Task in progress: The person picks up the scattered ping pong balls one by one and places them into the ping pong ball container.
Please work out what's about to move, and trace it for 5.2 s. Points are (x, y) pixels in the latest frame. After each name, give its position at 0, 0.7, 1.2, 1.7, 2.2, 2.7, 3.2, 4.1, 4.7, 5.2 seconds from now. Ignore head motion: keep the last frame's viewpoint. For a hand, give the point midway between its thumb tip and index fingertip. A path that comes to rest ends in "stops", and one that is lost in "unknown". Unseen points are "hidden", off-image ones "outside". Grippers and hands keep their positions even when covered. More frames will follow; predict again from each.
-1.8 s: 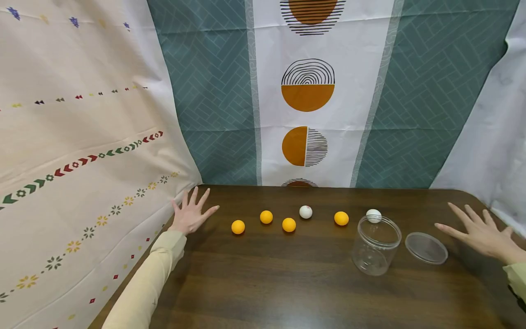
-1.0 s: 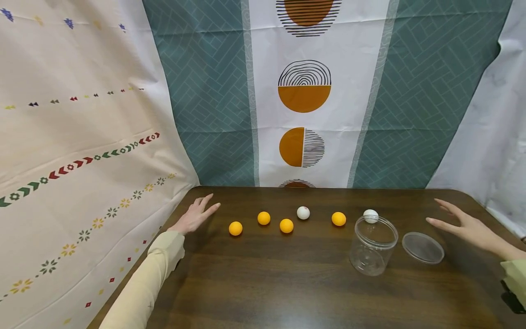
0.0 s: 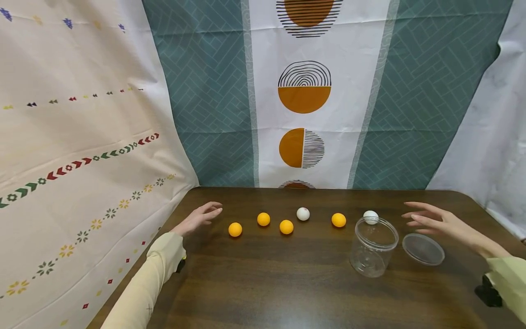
clear plastic jar: (373, 247) (373, 247) (373, 247) (373, 247) (373, 247) (373, 247) (369, 246) (357, 246) (350, 246) (347, 247)
left hand: (218, 209) (223, 217) (224, 220) (226, 222) (229, 223) (231, 225) (231, 226) (234, 227) stops
right hand: (411, 211) (397, 220) (390, 224) (386, 227) (382, 230) (380, 230) (376, 230) (362, 232) (355, 231) (352, 231)

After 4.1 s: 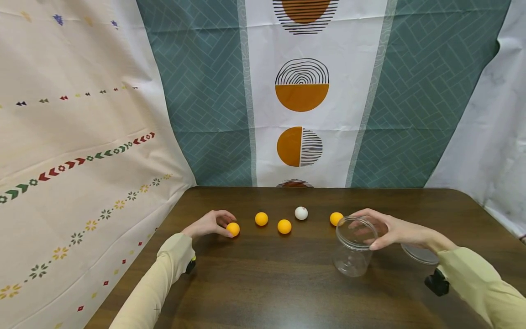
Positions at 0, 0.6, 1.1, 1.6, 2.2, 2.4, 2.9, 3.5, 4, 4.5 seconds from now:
clear plastic jar: (355, 246) (349, 246) (346, 247) (342, 246) stops
orange ping pong ball: (233, 229) (233, 229) (232, 230) (232, 230) (233, 228) (233, 228) (233, 227) (234, 223) (237, 219) (241, 215)
left hand: (231, 227) (232, 229) (232, 230) (231, 230) (231, 229) (232, 228) (232, 228) (233, 224) (235, 220) (240, 217)
right hand: (360, 231) (353, 231) (350, 231) stops

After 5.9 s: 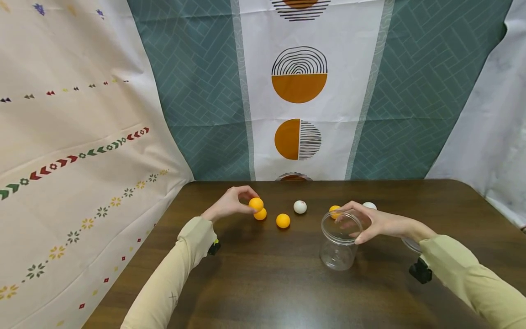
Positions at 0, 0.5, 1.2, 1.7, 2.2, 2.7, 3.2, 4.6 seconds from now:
orange ping pong ball: (256, 205) (263, 202) (269, 199) (278, 198) (288, 198) (298, 200) (308, 203) (336, 214)
left hand: (256, 205) (262, 204) (268, 200) (277, 199) (287, 199) (297, 201) (308, 204) (335, 215)

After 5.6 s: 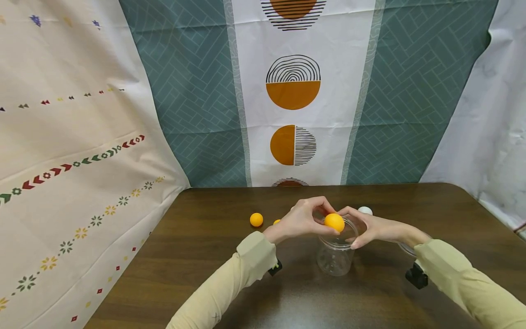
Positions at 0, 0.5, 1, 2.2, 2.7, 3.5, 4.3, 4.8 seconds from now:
orange ping pong ball: (334, 223) (334, 224) (334, 223) (343, 258) stops
left hand: (334, 224) (333, 225) (334, 224) (332, 223) (321, 216) (302, 210) (284, 206) (276, 205)

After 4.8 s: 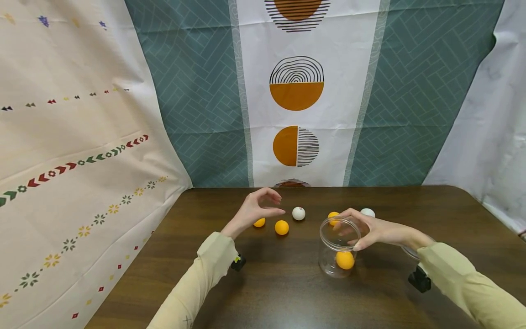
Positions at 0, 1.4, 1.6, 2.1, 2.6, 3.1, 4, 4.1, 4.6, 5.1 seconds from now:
left hand: (279, 206) (264, 206) (262, 206) (258, 207) (255, 209) (256, 212) (256, 215) stops

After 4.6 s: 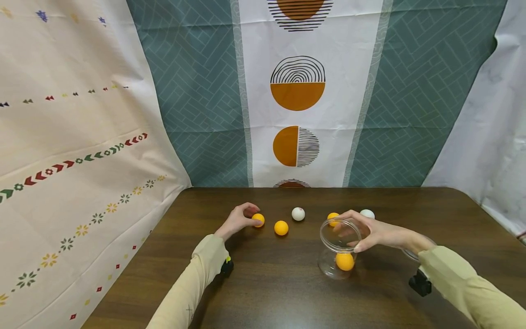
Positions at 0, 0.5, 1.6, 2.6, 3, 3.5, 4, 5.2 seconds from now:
orange ping pong ball: (258, 220) (258, 220) (259, 220) (256, 209) (259, 205) (265, 201) (271, 199) (288, 198)
left hand: (257, 217) (259, 217) (259, 220) (255, 209) (257, 204) (264, 200) (271, 199) (288, 198)

